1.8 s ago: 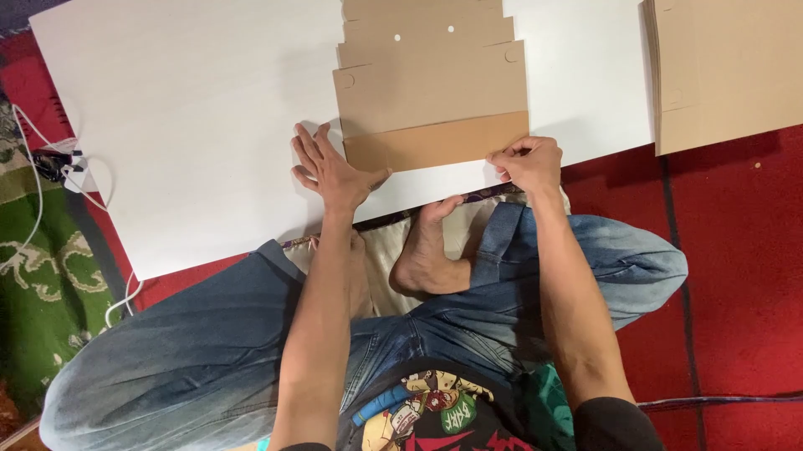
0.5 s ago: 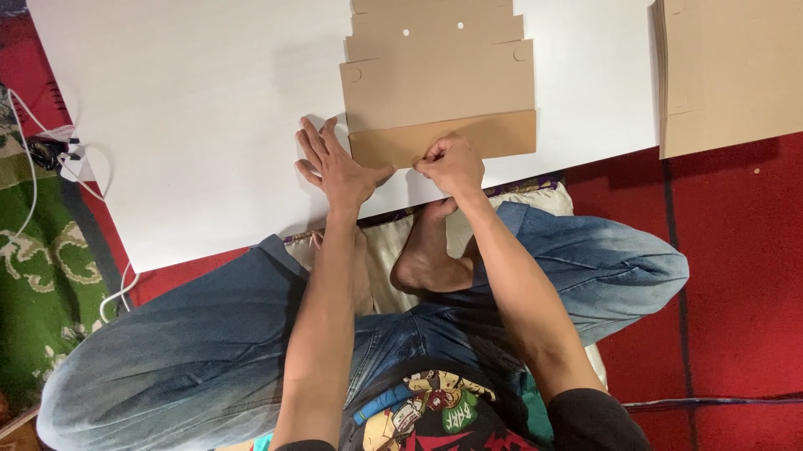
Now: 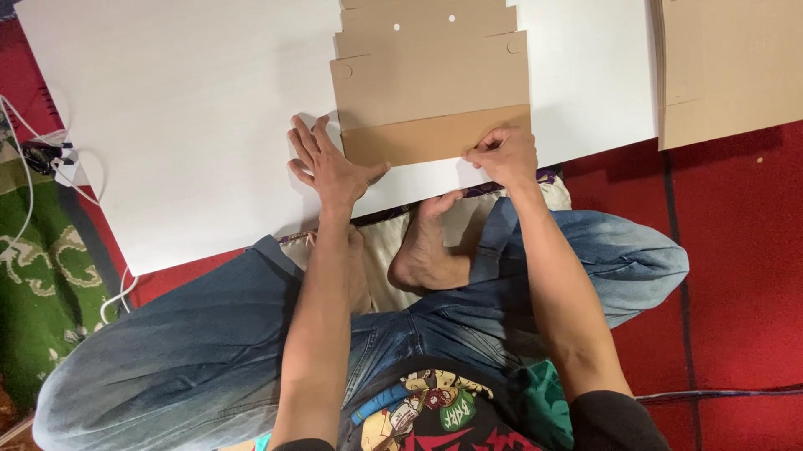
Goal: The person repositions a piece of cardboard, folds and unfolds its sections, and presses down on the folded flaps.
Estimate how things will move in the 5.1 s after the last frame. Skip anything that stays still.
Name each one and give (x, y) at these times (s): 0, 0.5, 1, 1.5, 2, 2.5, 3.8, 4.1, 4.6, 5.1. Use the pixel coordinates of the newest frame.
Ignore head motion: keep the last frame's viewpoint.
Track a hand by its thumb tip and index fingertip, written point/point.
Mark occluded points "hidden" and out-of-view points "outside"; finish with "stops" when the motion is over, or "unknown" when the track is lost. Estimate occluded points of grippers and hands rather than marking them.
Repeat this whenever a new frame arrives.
brown die-cut cardboard box blank: (429, 69) (430, 69) (429, 71) (430, 72) (427, 70) (426, 69) (425, 66) (420, 68) (412, 69) (411, 69)
left hand: (388, 169)/(328, 119) (397, 165)/(332, 117) (462, 154)/(403, 95) (463, 158)/(403, 101) (409, 166)/(341, 114) (387, 169)/(322, 120) (432, 161)/(370, 112) (425, 163)/(365, 114) (390, 172)/(348, 126) (375, 177)/(344, 131)
right hand: (470, 157)/(474, 156) (494, 153)/(498, 154) (495, 155)/(499, 156) (473, 154)/(483, 158) (481, 154)/(488, 159) (490, 153)/(495, 156) (439, 160)/(463, 114) (436, 160)/(460, 115) (448, 158)/(455, 113) (468, 156)/(480, 112)

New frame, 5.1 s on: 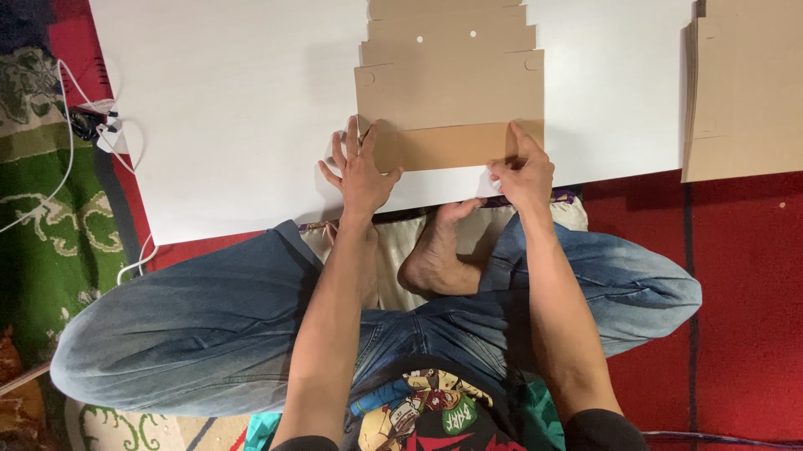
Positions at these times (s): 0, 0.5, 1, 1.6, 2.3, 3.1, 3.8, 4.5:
brown die-cut cardboard box blank: (448, 76) (423, 81) (306, 103) (254, 122) (256, 125) (291, 118) (368, 98) (382, 108)
left hand: (399, 176)/(376, 128) (383, 183)/(358, 140) (308, 211)/(269, 177) (283, 216)/(233, 200) (289, 193)/(246, 180) (317, 178)/(277, 156) (350, 189)/(344, 145) (349, 189)/(351, 151)
right hand: (492, 166)/(509, 125) (478, 163)/(491, 126) (385, 163)/(386, 123) (334, 164)/(320, 118) (302, 192)/(295, 174) (362, 146)/(349, 127) (435, 163)/(425, 148) (452, 167)/(448, 162)

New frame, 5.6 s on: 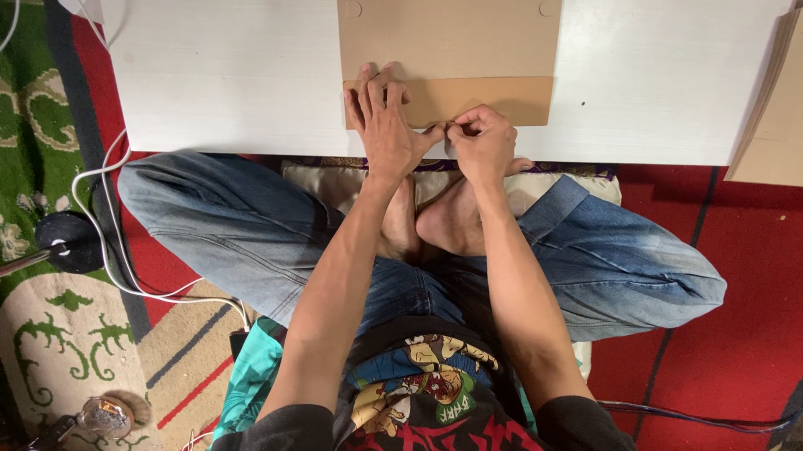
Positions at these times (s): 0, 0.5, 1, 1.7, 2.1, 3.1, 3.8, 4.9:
brown die-cut cardboard box blank: (449, 28) (450, 25) (449, 25) (452, 21) (454, 21) (457, 35) (458, 43) (449, 21)
left hand: (439, 128)/(407, 103) (418, 130)/(398, 107) (384, 136)/(375, 109) (385, 128)/(395, 85) (387, 130)/(397, 87) (395, 150)/(400, 129) (401, 172)/(395, 158) (419, 157)/(402, 136)
right hand: (453, 126)/(455, 127) (458, 123)/(470, 128) (500, 126)/(508, 131) (510, 131)/(537, 79) (511, 130)/(514, 88) (504, 152)/(514, 122) (502, 178)/(508, 158) (485, 156)/(484, 151)

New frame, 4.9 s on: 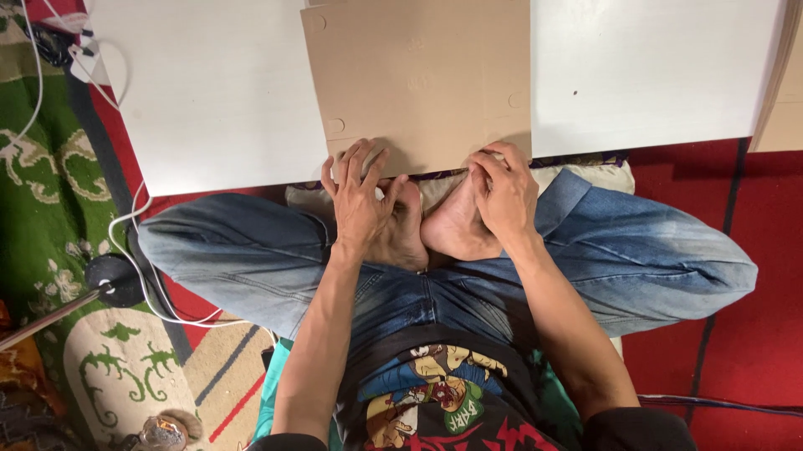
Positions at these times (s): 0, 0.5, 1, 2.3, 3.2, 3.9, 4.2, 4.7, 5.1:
brown die-cut cardboard box blank: (418, 38) (414, 20) (412, 11) outside outside outside outside outside outside
left hand: (407, 174)/(388, 154) (374, 92)/(367, 97) outside outside (388, 49)/(357, 21) (468, 94)/(463, 64) (472, 91)/(467, 64) (490, 97)/(469, 62) (492, 98)/(472, 61)
right hand: (474, 164)/(473, 158) (476, 97)/(489, 103) outside outside (447, 51)/(467, 14) (510, 102)/(539, 77) (509, 101)/(537, 78) (508, 107)/(532, 90) (503, 105)/(536, 83)

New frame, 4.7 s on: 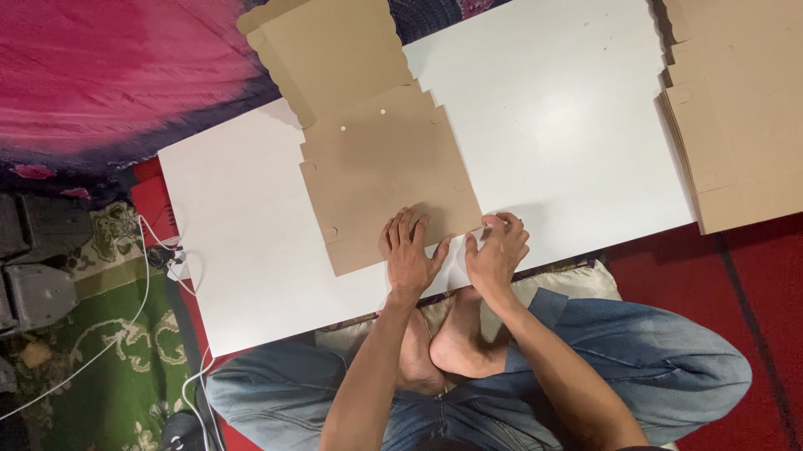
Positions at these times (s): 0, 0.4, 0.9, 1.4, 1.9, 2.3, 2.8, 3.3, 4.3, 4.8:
left hand: (449, 237)/(427, 217) (450, 238)/(428, 217) (432, 235)/(422, 217) (424, 238)/(408, 215) (416, 233)/(403, 214) (419, 232)/(414, 216) (424, 234)/(419, 229) stops
right hand: (470, 239)/(484, 223) (463, 239)/(482, 220) (444, 249)/(460, 227) (431, 260)/(438, 239) (430, 263)/(430, 250) (432, 264)/(430, 253) (449, 237)/(450, 229) (451, 226)/(450, 224) (450, 217)/(454, 218) (455, 233)/(460, 233)

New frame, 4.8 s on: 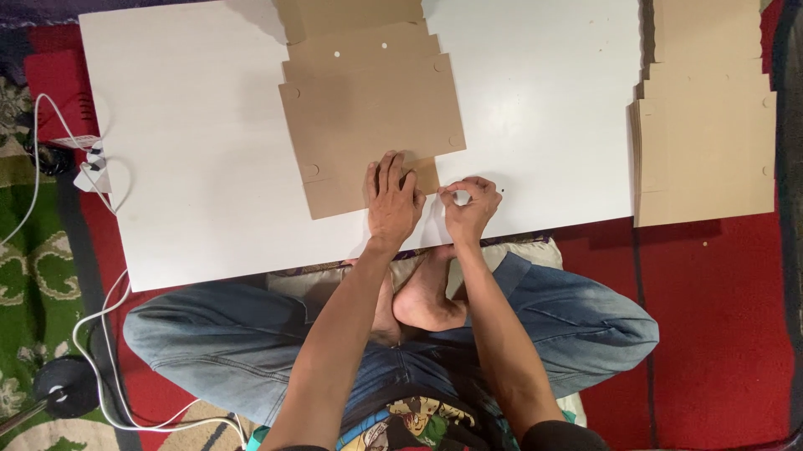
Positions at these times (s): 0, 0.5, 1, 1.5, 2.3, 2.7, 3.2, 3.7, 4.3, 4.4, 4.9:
left hand: (416, 188)/(411, 177) (416, 188)/(412, 176) (419, 188)/(411, 178) (416, 186)/(412, 173) (374, 168)/(359, 147) (373, 168)/(358, 147) (373, 170)/(358, 149) (429, 183)/(426, 159) (431, 181)/(426, 161) (431, 182)/(426, 161) (435, 188)/(424, 163)
right hand: (442, 190)/(448, 190) (442, 168)/(446, 168) (442, 171)/(448, 170) (445, 190)/(452, 191) (438, 168)/(447, 172) (437, 158)/(447, 164) (440, 184)/(450, 186) (441, 187)/(450, 192) (438, 173)/(448, 177) (437, 169)/(447, 172) (437, 163)/(448, 166)

